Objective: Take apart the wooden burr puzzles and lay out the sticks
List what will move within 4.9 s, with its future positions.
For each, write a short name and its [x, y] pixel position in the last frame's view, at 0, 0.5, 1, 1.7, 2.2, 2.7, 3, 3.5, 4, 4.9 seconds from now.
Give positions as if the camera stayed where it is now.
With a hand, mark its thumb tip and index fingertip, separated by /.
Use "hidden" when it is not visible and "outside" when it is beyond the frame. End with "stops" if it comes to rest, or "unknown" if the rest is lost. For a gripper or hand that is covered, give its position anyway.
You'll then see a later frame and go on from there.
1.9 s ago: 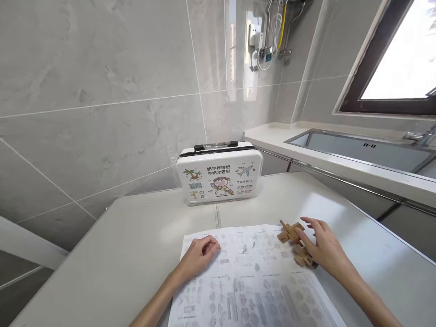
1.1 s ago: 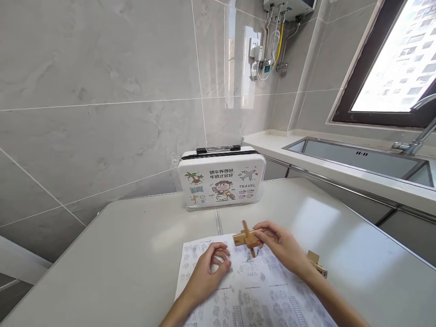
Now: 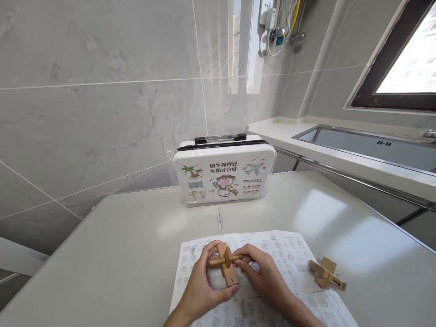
flat wooden piece with C-shaped notch, marked 1: [228, 265] [227, 265] [226, 265] [225, 272] [226, 270] [228, 272] [228, 271] [231, 273] [236, 276] [235, 262]
flat wooden piece with C-shaped notch, marked 2: [224, 261] [224, 261] [224, 262] [224, 268] [224, 266] [221, 273] [221, 272] [223, 274] [225, 278] [207, 257]
flat wooden piece with oval slot: [228, 257] [229, 257] [218, 257] [217, 263] [216, 257] [211, 267] [211, 264] [213, 264] [214, 270] [211, 264]
left hand: [235, 288]/[222, 244] [233, 288]/[221, 245] [233, 281]/[218, 240] [236, 289]/[222, 245] [240, 286]/[220, 239] [243, 308]/[227, 246] [240, 301]/[225, 247] [223, 265]/[231, 248] [225, 266]/[235, 251] [202, 244]/[216, 244]
right hand: [237, 260]/[233, 260] [235, 262]/[232, 262] [231, 267]/[231, 268] [230, 271]/[231, 272] [230, 272]/[231, 266] [223, 284]/[229, 271] [224, 291]/[227, 256] [234, 307]/[220, 254] [239, 307]/[224, 258] [236, 281]/[233, 242]

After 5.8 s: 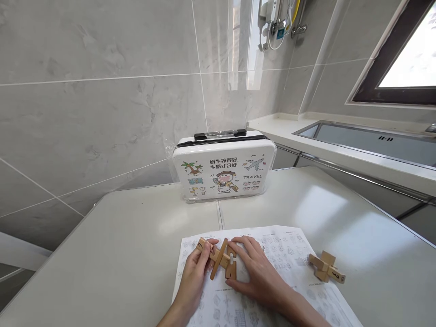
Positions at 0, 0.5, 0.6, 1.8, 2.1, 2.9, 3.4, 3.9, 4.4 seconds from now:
flat wooden piece with C-shaped notch, marked 1: [232, 263] [231, 262] [231, 262] [231, 262] [231, 262] [231, 262] [229, 260] [223, 263] [223, 264]
flat wooden piece with C-shaped notch, marked 2: [213, 253] [224, 262] [225, 261] [209, 269] [210, 266] [212, 266] stops
flat wooden piece with oval slot: [219, 259] [234, 265] [234, 265] [244, 259] [244, 259] [243, 262] [239, 261] [234, 264] [232, 260]
left hand: [209, 241]/[218, 244] [225, 252]/[228, 261] [226, 253]/[229, 262] [211, 245]/[214, 244] [213, 247]/[214, 244] [216, 248]/[217, 249] [216, 248]/[218, 248] [215, 252]/[218, 246] [235, 292]/[230, 245]
right hand: [233, 280]/[225, 244] [234, 283]/[231, 238] [234, 284]/[230, 241] [241, 277]/[236, 235] [242, 278]/[236, 238] [241, 283]/[235, 243] [239, 283]/[230, 244] [236, 283]/[226, 246] [238, 260]/[230, 241]

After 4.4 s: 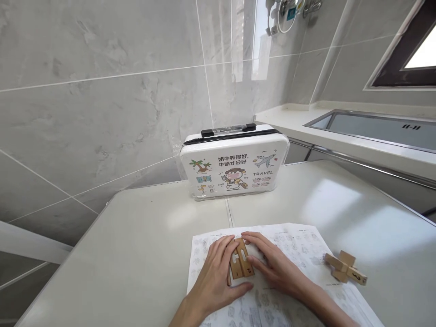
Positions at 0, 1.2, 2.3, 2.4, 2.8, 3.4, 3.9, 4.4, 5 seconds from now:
flat wooden piece with C-shaped notch, marked 1: [236, 262] [213, 246] stops
flat wooden piece with C-shaped notch, marked 2: [228, 264] [207, 249] [201, 248] stops
flat wooden piece with oval slot: [245, 258] [223, 243] stops
light wooden notched key stick: [346, 269] [346, 269] [346, 269] [346, 269] [332, 258] [249, 272] [244, 264] [247, 270] [251, 271]
light wooden notched stick: [344, 264] [344, 264] [344, 264] [344, 264] [327, 255] [241, 264] [239, 260] [243, 264] [242, 268]
light wooden notched stick: [342, 270] [342, 270] [342, 270] [342, 270] [325, 260] [242, 271] [240, 266] [246, 272] [243, 274]
left hand: [249, 288]/[242, 242] [221, 251]/[217, 226] [254, 288]/[261, 279] [254, 288]/[261, 279] [258, 291]/[265, 282] [249, 277]/[253, 256] [247, 279]/[243, 247] [258, 289]/[248, 249] [263, 298]/[249, 254]
right hand: [250, 258]/[242, 238] [253, 249]/[246, 244] [349, 251]/[348, 247] [347, 252]/[347, 252] [325, 241]/[333, 253] [245, 256]/[248, 258] [251, 271]/[255, 289] [253, 278]/[257, 290] [247, 282]/[250, 285]

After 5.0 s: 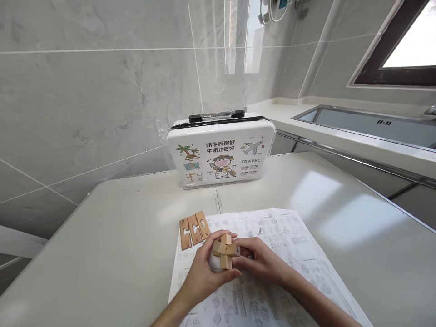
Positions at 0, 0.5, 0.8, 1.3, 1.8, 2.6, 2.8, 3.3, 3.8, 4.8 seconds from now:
light wooden notched key stick: [233, 251] [232, 247] [232, 245] stops
light wooden notched stick: [224, 249] [224, 241] [222, 238] [219, 237] [214, 232] [223, 238] [225, 240] [230, 225] [230, 230] [229, 231]
light wooden notched stick: [225, 254] [228, 254] [226, 251] [222, 247] [214, 239] [224, 249] [226, 251] [220, 243] [226, 251] [230, 267]
left hand: [242, 274]/[232, 236] [243, 269]/[230, 232] [239, 261]/[227, 230] [235, 254]/[225, 229] [221, 243]/[216, 224] [234, 255]/[223, 228] [238, 261]/[225, 229] [233, 253]/[219, 227] [238, 262]/[227, 233] [248, 278]/[228, 263]
right hand: [228, 261]/[232, 265] [232, 252]/[230, 248] [232, 252]/[227, 241] [230, 249]/[231, 240] [232, 247]/[234, 243] [236, 249]/[228, 235] [235, 249]/[229, 241] [240, 233]/[236, 231] stops

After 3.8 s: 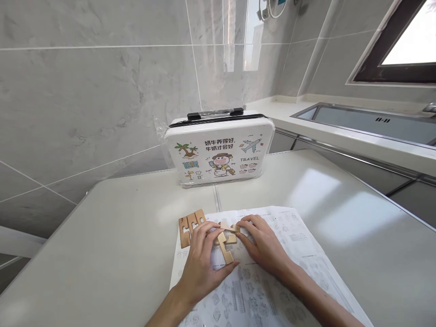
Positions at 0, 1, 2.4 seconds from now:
light wooden notched key stick: [230, 240] [230, 240] [216, 247]
light wooden notched stick: [229, 228] [228, 229] [212, 239]
light wooden notched stick: [225, 249] [229, 264] [219, 257]
left hand: [237, 260]/[226, 231] [246, 275]/[227, 261] [223, 255]/[225, 239]

